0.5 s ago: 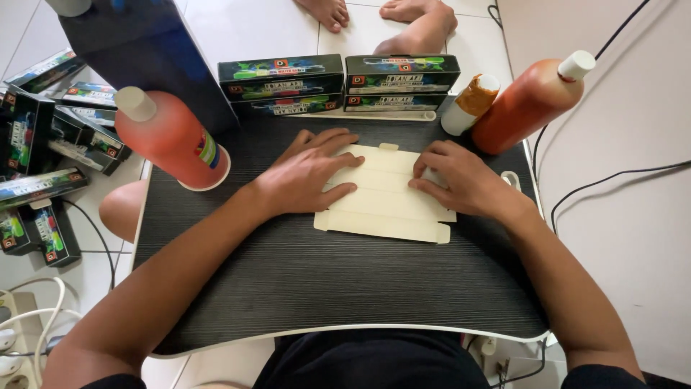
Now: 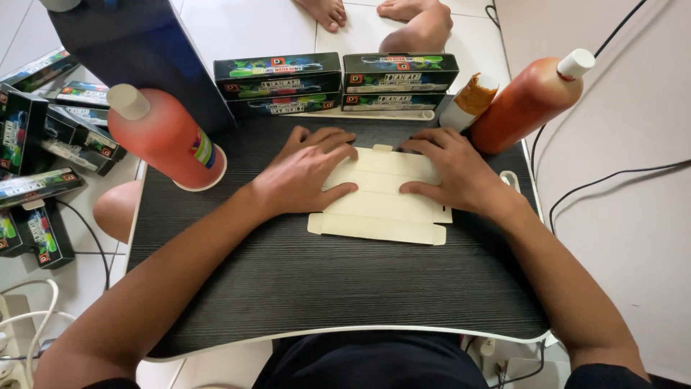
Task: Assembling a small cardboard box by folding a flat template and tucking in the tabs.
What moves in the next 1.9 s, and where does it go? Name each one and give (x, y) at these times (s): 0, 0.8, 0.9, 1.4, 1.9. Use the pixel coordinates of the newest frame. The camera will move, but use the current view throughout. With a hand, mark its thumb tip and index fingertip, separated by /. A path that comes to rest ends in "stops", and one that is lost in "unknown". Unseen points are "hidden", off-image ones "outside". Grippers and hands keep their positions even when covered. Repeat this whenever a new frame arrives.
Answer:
left hand: (354, 188)/(353, 162) (357, 187)/(361, 161) (359, 185)/(359, 165) (362, 196)/(359, 177) (371, 203)/(358, 178)
right hand: (402, 190)/(403, 145) (413, 174)/(412, 163) (409, 177)/(406, 168) (388, 195)/(392, 182) (380, 199)/(386, 181)

